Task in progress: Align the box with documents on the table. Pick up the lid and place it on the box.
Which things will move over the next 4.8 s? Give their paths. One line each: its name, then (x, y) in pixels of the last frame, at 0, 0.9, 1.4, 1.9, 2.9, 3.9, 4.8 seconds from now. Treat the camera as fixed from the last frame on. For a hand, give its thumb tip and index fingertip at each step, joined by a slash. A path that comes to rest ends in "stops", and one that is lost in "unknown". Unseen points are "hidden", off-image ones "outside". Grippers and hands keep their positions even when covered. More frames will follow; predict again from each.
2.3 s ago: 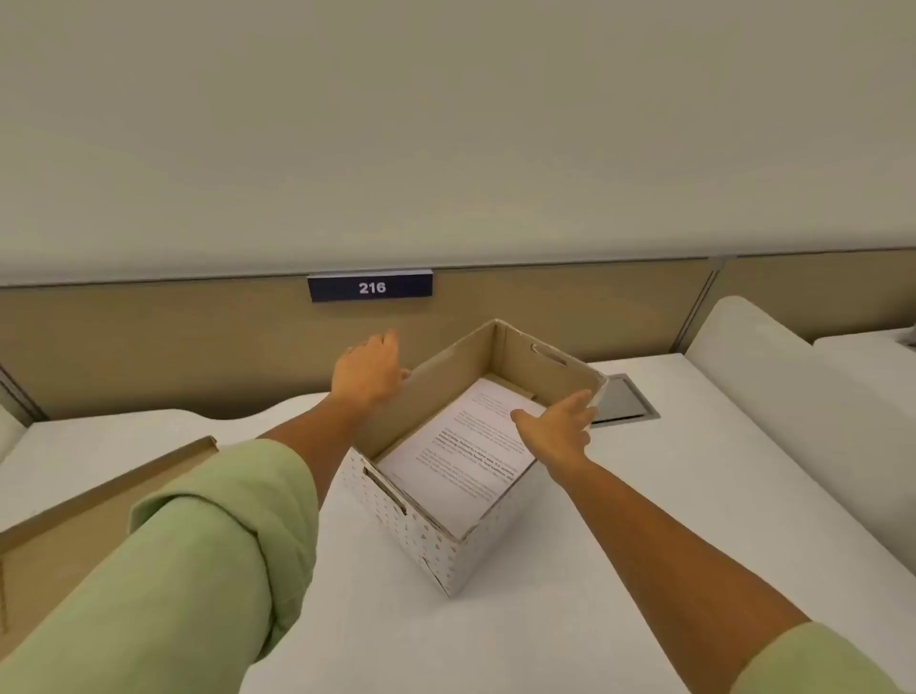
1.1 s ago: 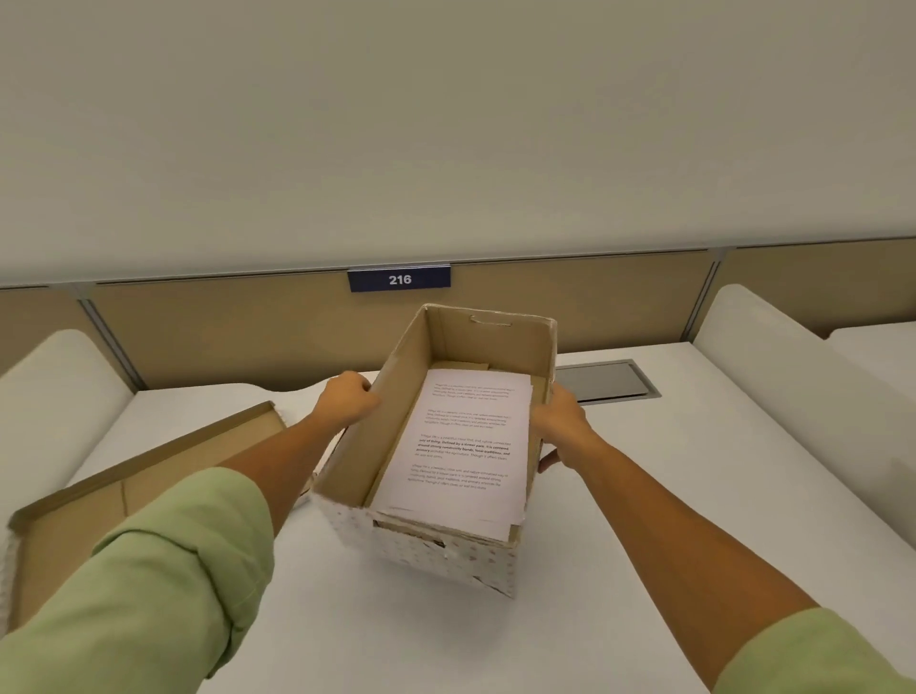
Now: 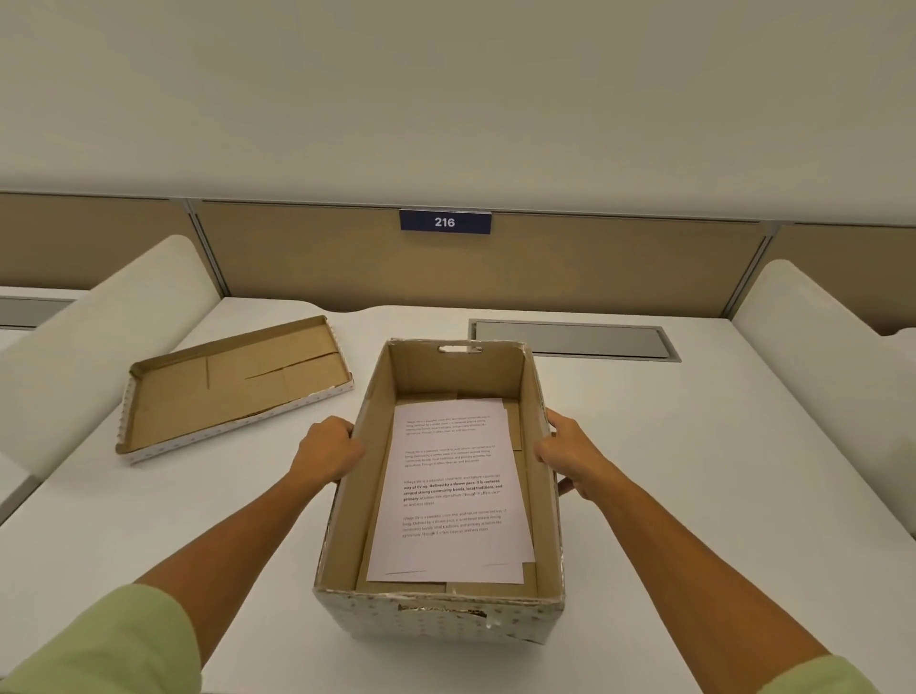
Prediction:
heart-patterned cardboard box: (447, 489) (466, 483) stops
heart-patterned box lid: (236, 386) (236, 386) (236, 386) (236, 386) (278, 399) (287, 427) (320, 378)
left hand: (361, 442)/(359, 451) (374, 417)/(355, 441) (313, 415)/(288, 424) (218, 419)/(195, 411) (204, 359)/(192, 350) (192, 356)/(203, 356) (174, 343)/(169, 327)
right hand: (526, 438)/(524, 413) (515, 434)/(548, 399) (422, 402)/(452, 347) (313, 381)/(341, 324) (242, 403)/(272, 408) (275, 402)/(269, 411) (309, 368)/(305, 361)

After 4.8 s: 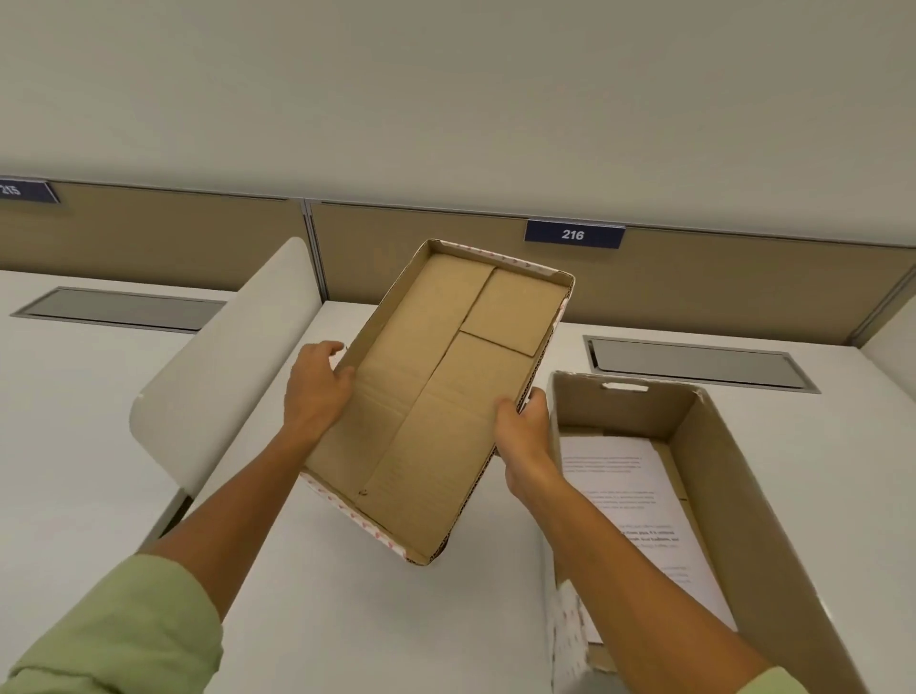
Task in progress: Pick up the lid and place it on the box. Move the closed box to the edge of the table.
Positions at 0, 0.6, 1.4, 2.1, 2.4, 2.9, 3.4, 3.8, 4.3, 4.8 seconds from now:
heart-patterned box lid: (437, 393) (582, 448) (810, 540) (845, 444) (809, 480) (738, 472) (681, 503) (665, 506) (653, 511) (651, 517)
left hand: (353, 364)/(342, 346) (696, 455)/(653, 411) (859, 461)/(820, 448) (739, 297)/(781, 306) (678, 324)/(639, 295) (684, 383)/(624, 327) (626, 440)/(576, 401) (608, 444)/(562, 410) (595, 421)/(561, 405) (581, 428)/(549, 404)
right hand: (505, 400)/(503, 392) (634, 452)/(634, 455) (738, 661)/(786, 477) outside/(893, 404) outside/(913, 424) (840, 492)/(837, 455) (775, 525)/(781, 489) (752, 517)/(761, 492) (720, 487)/(744, 468) (690, 477)/(732, 448)

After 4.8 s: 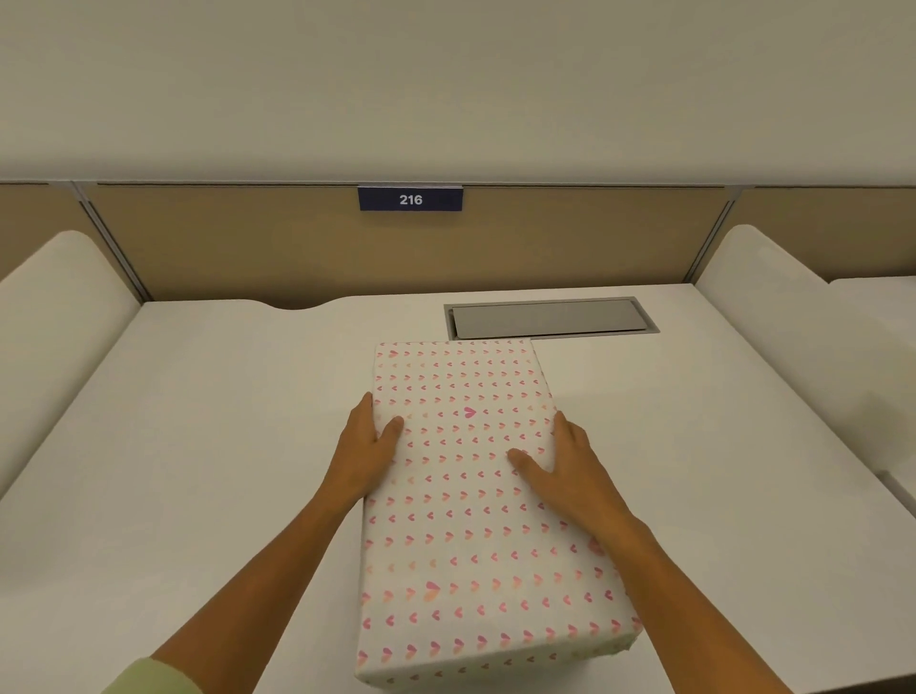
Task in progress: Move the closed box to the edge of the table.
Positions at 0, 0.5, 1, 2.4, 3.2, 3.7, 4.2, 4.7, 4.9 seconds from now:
heart-patterned cardboard box: (494, 675) (494, 675) (494, 675) (494, 675) (494, 675) outside outside outside outside
heart-patterned box lid: (479, 494) (475, 501) (475, 505) (491, 518) (491, 518) (490, 508) (470, 524) (390, 532) (336, 514)
left hand: (401, 415)/(374, 393) (455, 437)/(419, 386) (458, 447)/(423, 390) (495, 465)/(438, 380) (469, 493)/(397, 421) (407, 529)/(389, 544) (386, 542)/(373, 557) (288, 572)/(275, 575) (218, 560)/(210, 566)
right hand: (508, 448)/(554, 408) (484, 449)/(520, 392) (485, 457)/(519, 400) (525, 464)/(549, 385) (524, 487)/(549, 404) (549, 486)/(557, 480) (530, 502)/(528, 500) (464, 503)/(464, 495) (420, 487)/(423, 479)

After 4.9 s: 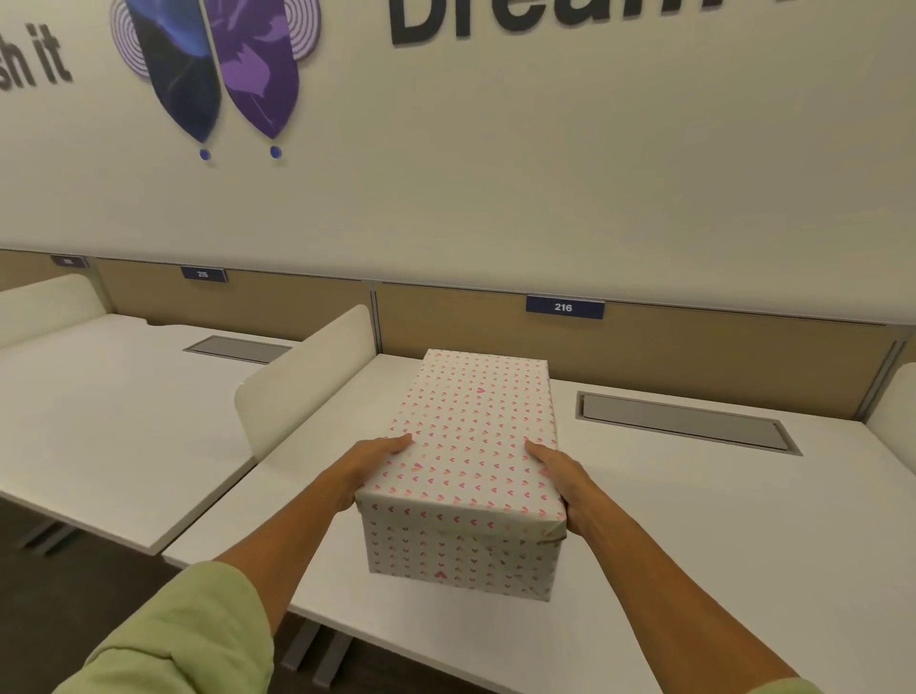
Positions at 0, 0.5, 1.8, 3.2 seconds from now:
heart-patterned cardboard box: (461, 554) (387, 452) (335, 398) (338, 416)
heart-patterned box lid: (472, 432) (402, 358) (353, 333) (358, 353)
left hand: (411, 441)/(402, 454) (351, 359)/(345, 375) (319, 335)/(319, 354) (342, 359)/(329, 348)
right hand: (521, 448)/(524, 458) (449, 370)/(457, 381) (382, 349)/(398, 357) (379, 367)/(406, 371)

